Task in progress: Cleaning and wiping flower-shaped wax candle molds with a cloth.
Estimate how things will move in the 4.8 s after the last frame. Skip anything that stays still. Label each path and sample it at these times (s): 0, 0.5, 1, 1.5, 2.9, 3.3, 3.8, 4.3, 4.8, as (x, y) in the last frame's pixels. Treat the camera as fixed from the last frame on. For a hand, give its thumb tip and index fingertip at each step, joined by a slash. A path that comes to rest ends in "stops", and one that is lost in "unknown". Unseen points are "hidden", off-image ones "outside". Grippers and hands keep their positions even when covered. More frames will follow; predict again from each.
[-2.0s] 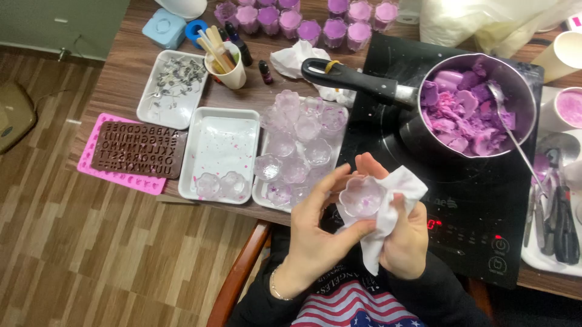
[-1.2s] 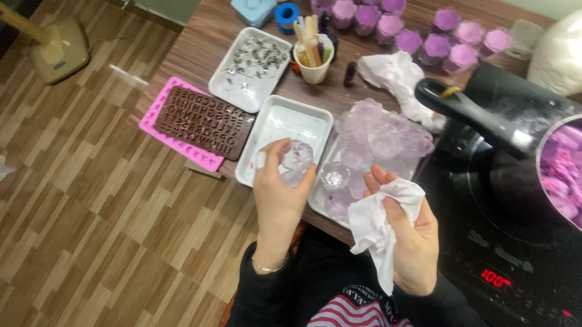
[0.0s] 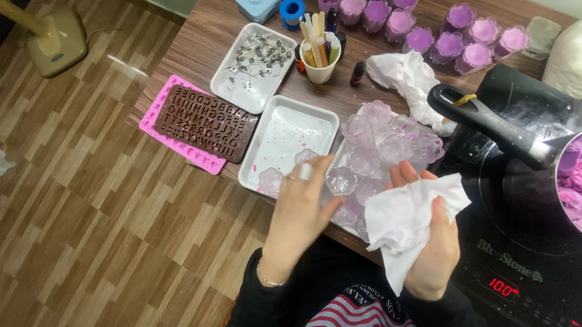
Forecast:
white wiping cloth: (406, 220) (418, 217) (447, 252) (460, 271) (502, 271) (511, 284) (520, 284) (523, 284) (533, 278)
clear flower-shaped candle mold: (341, 181) (343, 183) (383, 217) (430, 241) (476, 266) (491, 269) (485, 273) (497, 279) (502, 280)
left hand: (342, 200)/(329, 154) (350, 201)/(334, 153) (387, 250)/(371, 181) (440, 271)/(404, 194) (489, 300)/(474, 231) (477, 292)/(476, 236) (472, 293)/(464, 242) (485, 296)/(483, 248) (488, 291)/(482, 256)
right hand: (441, 199)/(422, 171) (462, 207)/(435, 184) (462, 228)/(503, 207) (474, 270)/(474, 227) (525, 293)/(500, 239) (536, 313)/(505, 252) (529, 319)/(486, 244) outside/(504, 241) outside/(508, 252)

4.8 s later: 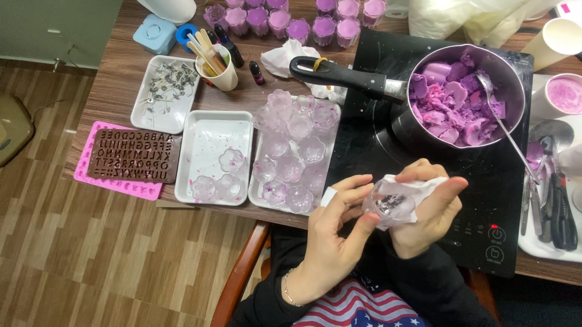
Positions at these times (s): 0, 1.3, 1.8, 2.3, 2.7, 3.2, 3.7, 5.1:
white wiping cloth: (416, 193) (385, 200) (360, 208) (328, 214) (318, 231) (263, 201) (256, 195) (315, 184)
clear flower-shaped candle mold: (391, 203) (369, 208) (344, 212) (296, 195) (299, 212) (225, 180) (201, 162) (211, 160)
left hand: (378, 214)/(372, 188) (379, 229)/(363, 190) (337, 223)/(349, 194) (316, 214)/(281, 173) (314, 234)/(297, 189) (244, 193)/(207, 166) (214, 168)/(185, 154) (280, 186)/(263, 157)
right hand: (462, 191)/(400, 180) (420, 210)/(366, 177) (378, 194)/(354, 173) (322, 195)/(319, 169) (313, 175)/(296, 170) (255, 175)/(248, 167) (243, 168)/(238, 163) (324, 150)/(309, 149)

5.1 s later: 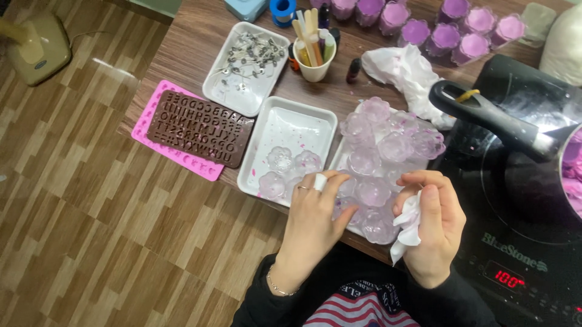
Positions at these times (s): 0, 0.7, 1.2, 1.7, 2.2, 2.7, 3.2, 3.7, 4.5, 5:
white wiping cloth: (408, 223) (436, 241) (454, 236) (456, 220) (465, 224) (494, 240) (498, 231) (456, 231) (500, 259) (485, 255)
clear flower-shaped candle mold: (372, 192) (375, 191) (384, 199) (425, 225) (452, 253) (463, 261) (469, 245) (438, 232) (460, 251) (460, 249)
left hand: (355, 209)/(346, 175) (390, 204)/(365, 168) (406, 209)/(375, 170) (434, 249)/(406, 182) (460, 294)/(439, 201) (460, 285)/(459, 229) (467, 275)/(454, 217) (405, 229)/(412, 205) (450, 272)/(446, 219) (427, 252)/(437, 224)
right hand: (430, 188)/(407, 180) (463, 205)/(436, 195) (497, 210)/(464, 191) (467, 237)/(469, 196) (517, 221)/(449, 186) outside/(479, 202) (567, 254)/(492, 186) (443, 265)/(463, 193) (522, 290)/(467, 213) (547, 280)/(438, 200)

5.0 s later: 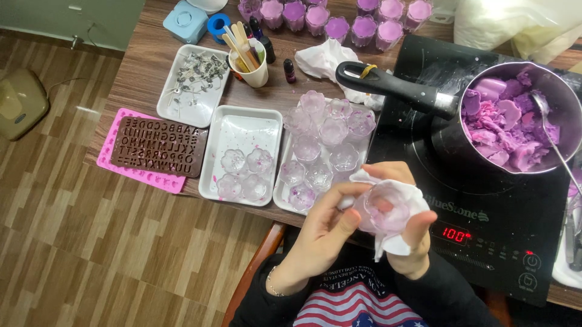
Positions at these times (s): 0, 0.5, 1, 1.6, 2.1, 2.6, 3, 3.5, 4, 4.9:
white wiping cloth: (403, 209) (401, 205) (419, 210) (404, 202) (400, 200) (396, 194) (388, 205) (424, 200) (396, 211) (405, 231)
clear flower-shaped candle mold: (385, 208) (387, 212) (423, 200) (400, 206) (399, 207) (395, 195) (379, 194) (361, 193) (360, 197) (362, 206)
left hand: (356, 215)/(369, 191) (359, 203)/(344, 189) (398, 258)/(361, 206) (386, 226)/(366, 187) (379, 218)/(365, 197) (388, 230)/(367, 187) (374, 227)/(353, 162) (356, 213)/(367, 172) (357, 223)/(364, 167) (358, 226)/(361, 177)
right hand: (439, 216)/(368, 170) (356, 237)/(371, 186) (416, 203)/(411, 180) (412, 208)/(392, 170) (403, 218)/(379, 184) (381, 202)/(373, 167) (429, 183)/(371, 153) (457, 188)/(420, 145) (385, 223)/(405, 170) (391, 223)/(388, 184)

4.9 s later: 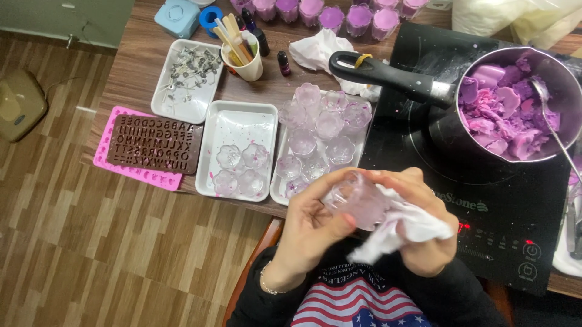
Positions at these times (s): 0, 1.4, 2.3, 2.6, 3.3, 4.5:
white wiping cloth: (402, 225) (418, 218) (413, 221) (412, 204) (393, 197) (362, 183)
clear flower-shaped candle mold: (358, 201) (382, 216) (383, 217) (377, 228) (244, 129) (257, 134)
left hand: (353, 222)/(357, 171) (399, 252)/(382, 186) (388, 251)/(379, 193) (379, 265)/(376, 199) (261, 137)/(232, 115) (366, 229)/(345, 189)
right hand: (388, 217)/(383, 178) (430, 188)/(399, 180) (433, 180)/(403, 172) (402, 172)/(390, 167) (388, 161)/(375, 163) (381, 165)/(375, 141)

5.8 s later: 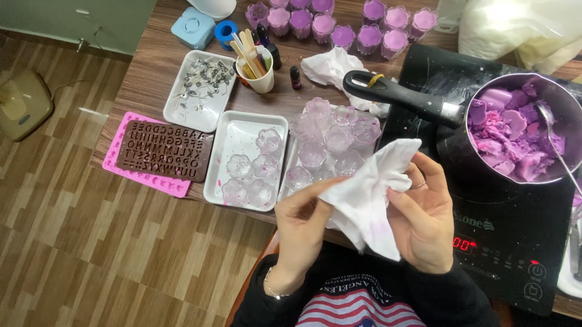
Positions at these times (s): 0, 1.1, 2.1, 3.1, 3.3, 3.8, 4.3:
white wiping cloth: (371, 195) (345, 183) (378, 190) (357, 227) (357, 216) (361, 211) (375, 269)
left hand: (336, 199)/(345, 184) (323, 192)/(324, 167) (307, 194)/(300, 168) (291, 181)/(262, 145) (294, 195)/(251, 141) (289, 203)/(288, 191) (352, 260)/(348, 189)
right hand: (393, 193)/(410, 154) (388, 195)/(397, 157) (434, 187)/(438, 176) (429, 187)/(448, 146) (435, 199)/(435, 184) (427, 202)/(430, 190) (408, 216)/(407, 203)

